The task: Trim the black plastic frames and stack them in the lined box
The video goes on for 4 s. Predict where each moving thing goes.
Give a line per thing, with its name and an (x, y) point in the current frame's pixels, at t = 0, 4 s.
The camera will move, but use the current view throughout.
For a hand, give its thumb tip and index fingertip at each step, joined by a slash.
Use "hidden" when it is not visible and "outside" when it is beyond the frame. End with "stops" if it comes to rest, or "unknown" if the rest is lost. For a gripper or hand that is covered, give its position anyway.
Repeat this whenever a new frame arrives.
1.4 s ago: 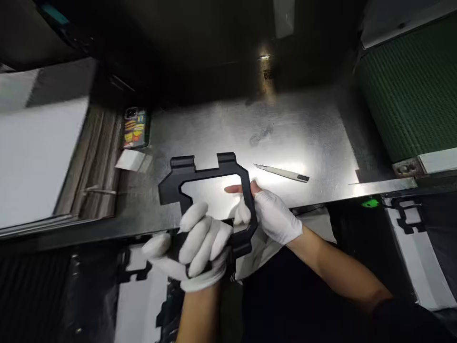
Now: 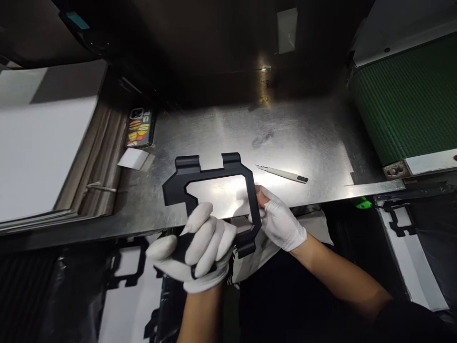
black plastic frame: (213, 212) (429, 278)
left hand: (165, 250)/(187, 235) (356, 206)/(357, 198)
right hand: (256, 190)/(249, 194) (429, 129)/(442, 126)

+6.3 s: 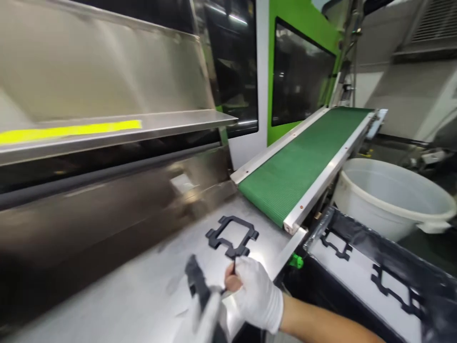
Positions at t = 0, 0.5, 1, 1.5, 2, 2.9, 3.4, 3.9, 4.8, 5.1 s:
white-handled trimming knife: hidden (213, 296) (217, 302) outside outside outside outside outside outside outside
thin black plastic sprue: (233, 269) (380, 173) hidden hidden hidden hidden hidden hidden hidden hidden
right hand: (223, 285)/(224, 285) (400, 176)/(403, 179) (210, 315)/(212, 310) outside outside outside outside outside outside outside

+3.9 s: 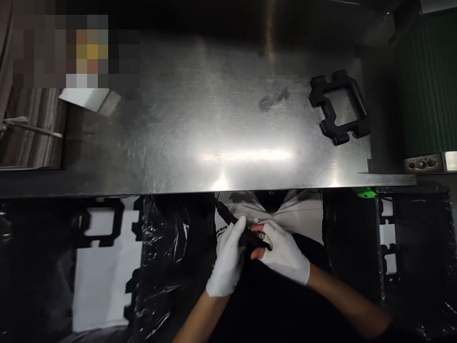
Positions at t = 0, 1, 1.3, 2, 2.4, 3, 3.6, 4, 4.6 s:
black plastic frame: (243, 227) (239, 240) (240, 239) (236, 233) (241, 229) (187, 244) (206, 172) (221, 169) (214, 167)
white-handled trimming knife: (266, 239) (270, 257) (270, 257) (269, 244) (266, 239) (319, 183) (262, 180) (245, 181) (279, 155)
right hand: (254, 241)/(256, 230) (268, 256)/(274, 262) (269, 256)/(274, 262) (265, 246)/(264, 243) (261, 240)/(260, 242) (307, 173)/(303, 186) (263, 182)/(262, 173) (252, 183)/(249, 177) (282, 154)/(282, 157)

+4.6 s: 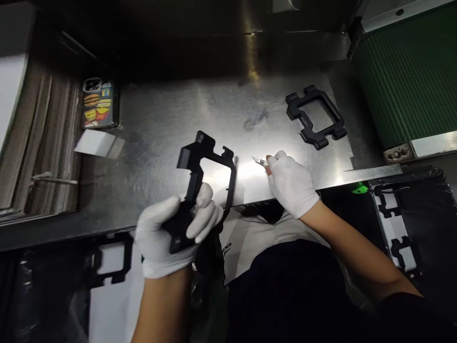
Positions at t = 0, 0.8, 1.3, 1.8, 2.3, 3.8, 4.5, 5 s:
black plastic frame: (204, 189) (206, 212) (154, 288) (226, 253) (240, 260) (248, 259) (248, 259) (237, 252)
white-handled trimming knife: (267, 166) (280, 163) stops
white sponge block: (94, 143) (94, 143) (94, 143) (163, 155) (218, 164) (262, 238) (266, 228) (279, 210)
left hand: (175, 200)/(201, 212) (138, 246)/(171, 244) outside (225, 278)/(243, 261) (253, 296)/(251, 253) (255, 293)/(263, 260) (255, 289)/(262, 257) (247, 287)/(250, 245)
right hand: (269, 165)/(271, 167) (265, 183)/(258, 186) (229, 194)/(230, 207) unknown

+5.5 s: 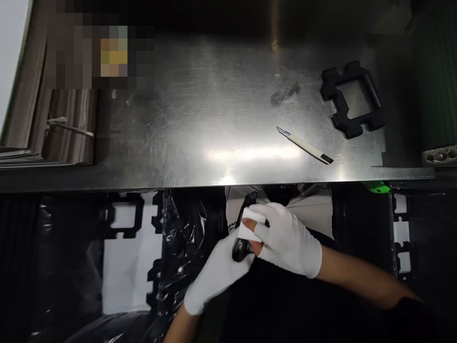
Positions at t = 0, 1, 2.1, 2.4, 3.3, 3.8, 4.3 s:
black plastic frame: (243, 227) (235, 216) (230, 223) (234, 232) (115, 306) (122, 280) (101, 301)
white sponge block: (251, 227) (226, 255) (255, 197) (234, 222) (260, 201) (215, 157) (176, 120)
left hand: (254, 252)/(256, 241) (244, 251)/(245, 243) (244, 252)/(248, 223) (247, 251)/(249, 240) (126, 285)/(151, 275) (128, 272)/(127, 278) (125, 289)/(130, 297)
right hand: (248, 246)/(239, 231) (227, 262)/(222, 246) (255, 206)/(245, 189) (235, 230)/(228, 219) (260, 218)/(252, 197) unknown

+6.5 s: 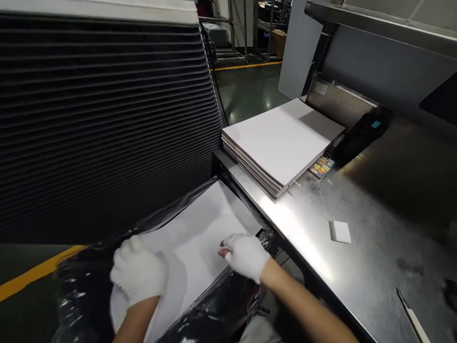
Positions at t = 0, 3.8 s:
white-handled trimming knife: (414, 321) (402, 291)
white liner sheet: (187, 255) (304, 281)
right hand: (226, 250)/(229, 249) (425, 315)/(412, 309)

